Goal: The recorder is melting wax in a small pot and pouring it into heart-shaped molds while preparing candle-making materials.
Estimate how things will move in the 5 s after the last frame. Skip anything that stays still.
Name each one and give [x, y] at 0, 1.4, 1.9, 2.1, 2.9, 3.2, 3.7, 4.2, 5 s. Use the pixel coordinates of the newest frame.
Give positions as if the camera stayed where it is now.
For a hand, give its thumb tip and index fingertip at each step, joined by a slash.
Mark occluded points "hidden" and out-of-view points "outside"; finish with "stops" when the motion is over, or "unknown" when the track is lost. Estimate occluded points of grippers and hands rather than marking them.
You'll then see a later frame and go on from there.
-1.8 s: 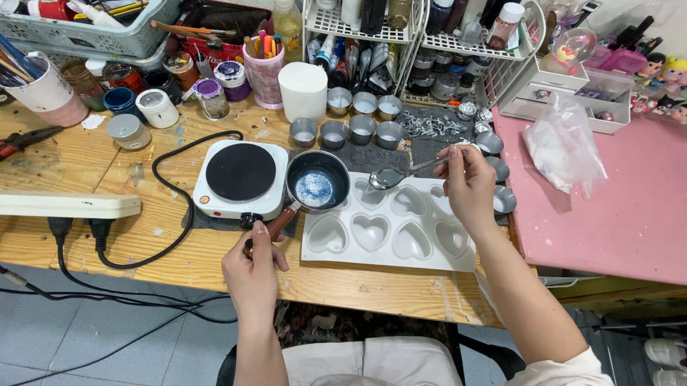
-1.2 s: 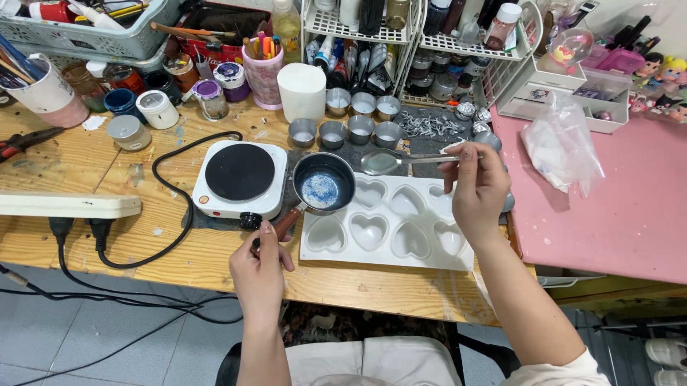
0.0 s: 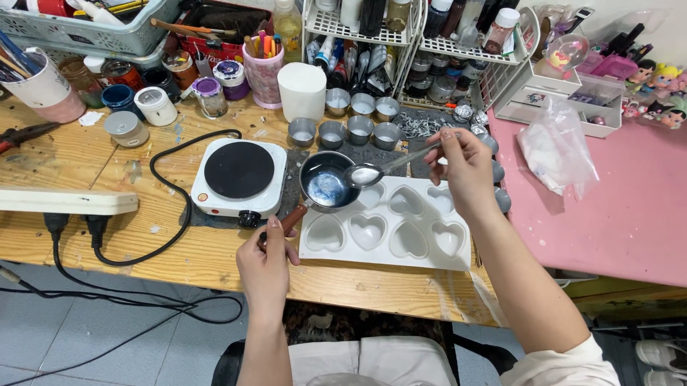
small dark pot with wooden handle: [328, 182] [328, 188] [337, 196] [338, 199] [311, 205] [311, 208] [320, 212] [340, 216] [330, 215]
metal spoon: [392, 165] [389, 173] [371, 192] [366, 196] [404, 200] [406, 203] [406, 189] [369, 210] [390, 200]
left hand: [274, 219]/[296, 235] [273, 227]/[294, 241] [280, 236]/[301, 250] [280, 238]/[302, 252] [254, 247]/[277, 261] [252, 249]/[276, 261] [264, 251]/[286, 263] [283, 255]/[302, 267] [275, 254]/[294, 265]
right hand: [448, 132]/[434, 141] [443, 160]/[431, 163] [404, 168]/[392, 176] [412, 161]/[399, 173] [454, 171]/[440, 180] [446, 186]/[436, 190] [472, 181]/[459, 181] [403, 188]/[392, 191] [446, 165]/[431, 175]

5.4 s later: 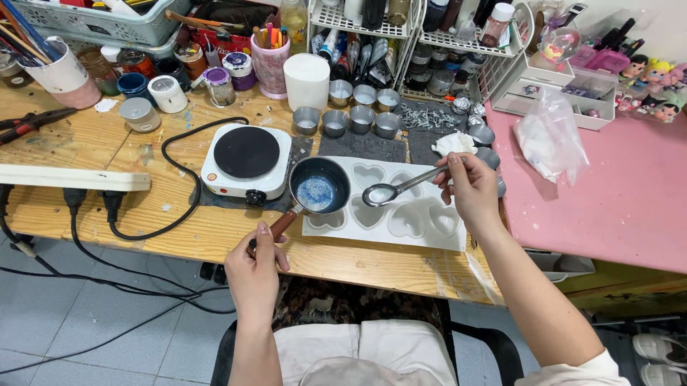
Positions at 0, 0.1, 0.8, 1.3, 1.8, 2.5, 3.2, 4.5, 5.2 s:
small dark pot with wooden handle: [319, 188] [318, 188] [321, 188] [354, 189] [366, 186] [373, 179] [347, 172] [380, 180] [358, 173]
metal spoon: [405, 186] [405, 187] [410, 181] [386, 172] [389, 186] [419, 172] [442, 167] [401, 178] [440, 165]
left hand: [265, 224]/[286, 238] [264, 225]/[286, 240] [267, 226]/[287, 239] [298, 222]/[315, 236] [311, 216]/[329, 231] [320, 208]/[336, 227] [295, 204]/[314, 217] [328, 210]/[343, 227] [308, 204]/[324, 221]
right hand: [452, 156]/[440, 166] [450, 160]/[439, 168] [459, 164]/[447, 169] [417, 176]/[411, 174] [433, 158]/[420, 167] [476, 141]/[460, 152] [484, 154]/[474, 157] [450, 149]/[436, 159] [493, 138]/[476, 148]

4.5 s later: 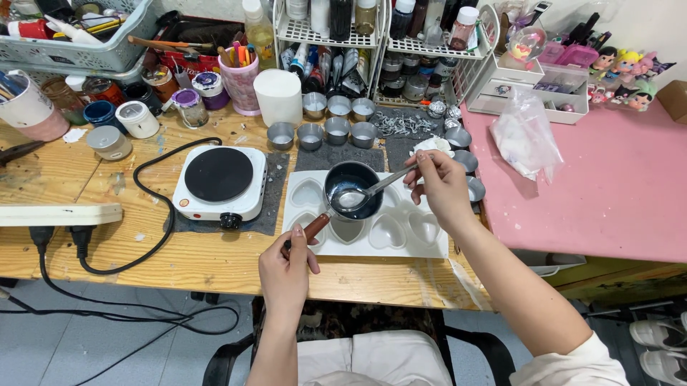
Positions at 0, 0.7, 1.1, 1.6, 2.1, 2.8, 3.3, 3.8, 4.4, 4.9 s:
small dark pot with wooden handle: [352, 192] [330, 187] [327, 191] [331, 198] [346, 205] [355, 215] [325, 207] [324, 214] [350, 221] [356, 220]
metal spoon: [376, 188] [414, 171] [418, 173] [410, 169] [376, 206] [394, 203] [417, 205] [423, 214] [386, 214] [383, 216]
left hand: [301, 228]/[319, 242] [280, 223]/[299, 238] [278, 227]/[297, 244] [280, 233]/[299, 249] [292, 247]/[311, 261] [301, 251]/[319, 265] [272, 248]/[291, 263] [270, 255]/[289, 271] [294, 258]/[311, 272] [301, 257]/[320, 270]
right hand: [420, 155]/[409, 165] [463, 141]/[448, 151] [454, 155]/[446, 159] [467, 159]/[454, 161] [409, 188]/[400, 192] [442, 171]/[427, 182] [470, 174]/[454, 184] [461, 208]/[452, 209] [429, 207]/[420, 206] [430, 184]/[416, 193]

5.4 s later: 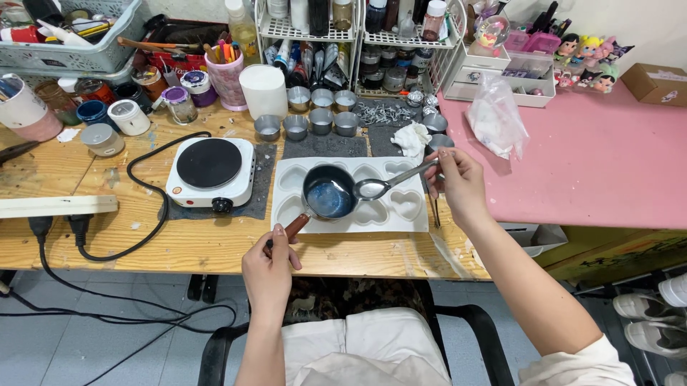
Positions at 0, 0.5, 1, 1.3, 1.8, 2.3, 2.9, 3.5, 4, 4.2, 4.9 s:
small dark pot with wooden handle: [328, 193] [319, 194] [328, 197] [340, 198] [339, 198] [317, 194] [322, 194] [352, 183] [367, 168] [369, 166] [360, 157]
metal spoon: [396, 180] [401, 190] [395, 176] [368, 193] [375, 191] [404, 184] [401, 175] [380, 182] [389, 167] [394, 162] [432, 152]
left hand: [281, 227]/[297, 242] [269, 230]/[289, 245] [279, 231]/[297, 245] [289, 232]/[306, 248] [290, 232]/[306, 246] [268, 231]/[287, 243] [273, 229]/[292, 244] [303, 216]/[318, 230] [319, 197]/[333, 214] [321, 193]/[337, 211] [314, 185]/[329, 202]
right hand: [443, 150]/[430, 159] [437, 172]/[429, 177] [447, 165]/[434, 168] [402, 178]/[392, 179] [418, 159]/[406, 170] [450, 157]/[437, 167] [456, 156]/[442, 162] [413, 166]/[405, 169] [438, 138]/[424, 147] [441, 134]/[427, 143] [481, 127]/[465, 136]

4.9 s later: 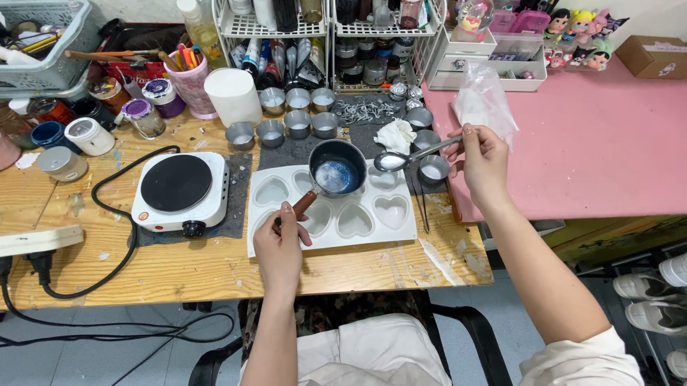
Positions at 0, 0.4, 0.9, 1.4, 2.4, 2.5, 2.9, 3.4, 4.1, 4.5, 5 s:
small dark pot with wooden handle: [337, 169] [334, 169] [344, 171] [356, 174] [336, 173] [335, 174] [335, 178] [347, 194] [356, 203] [359, 205] [341, 199]
metal spoon: [416, 155] [417, 158] [395, 152] [378, 177] [424, 162] [421, 160] [412, 163] [378, 184] [384, 198] [394, 195] [427, 195]
left hand: [288, 204]/[307, 220] [285, 204]/[306, 219] [297, 204]/[315, 220] [310, 208]/[326, 223] [290, 208]/[310, 224] [289, 210]/[307, 224] [289, 213]/[307, 229] [298, 232]/[313, 243] [307, 240]/[320, 254] [310, 240]/[324, 253] [292, 237]/[306, 252]
right hand: [467, 126]/[451, 136] [451, 148]/[443, 151] [446, 146]/[433, 147] [420, 145]/[408, 155] [465, 142]/[453, 149] [454, 152]/[446, 152] [450, 161]/[442, 160] [407, 196]/[401, 191] [433, 170]/[419, 179] [447, 164]/[433, 173] [481, 167]/[465, 177]

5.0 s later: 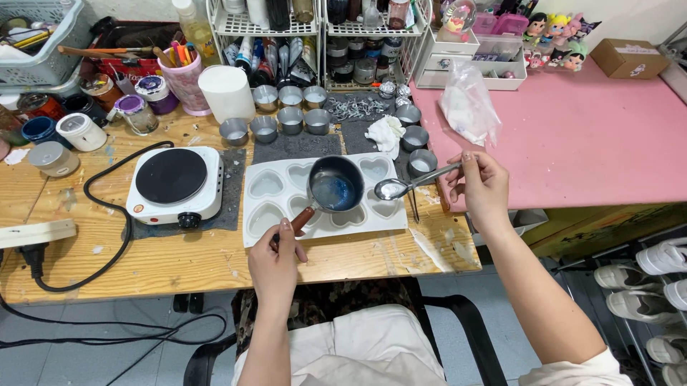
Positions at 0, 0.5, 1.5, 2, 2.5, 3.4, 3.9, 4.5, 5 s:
small dark pot with wooden handle: [335, 184] [328, 187] [341, 191] [344, 193] [344, 194] [315, 189] [310, 190] [331, 192] [339, 194]
metal spoon: [416, 181] [415, 184] [368, 192] [368, 194] [377, 188] [410, 181] [410, 186] [392, 174] [369, 195]
left hand: [288, 221]/[302, 237] [280, 224]/[296, 240] [290, 231]/[306, 244] [293, 232]/[309, 245] [295, 232]/[311, 246] [267, 231]/[285, 244] [261, 232]/[280, 245] [280, 232]/[298, 246] [290, 234]/[305, 247]
right hand: [466, 153]/[452, 163] [447, 176]/[439, 176] [395, 197]/[389, 195] [415, 169]/[401, 178] [428, 160]/[413, 169] [462, 157]/[447, 165] [441, 182]/[433, 181] [450, 169]/[435, 170] [400, 175]/[392, 179]

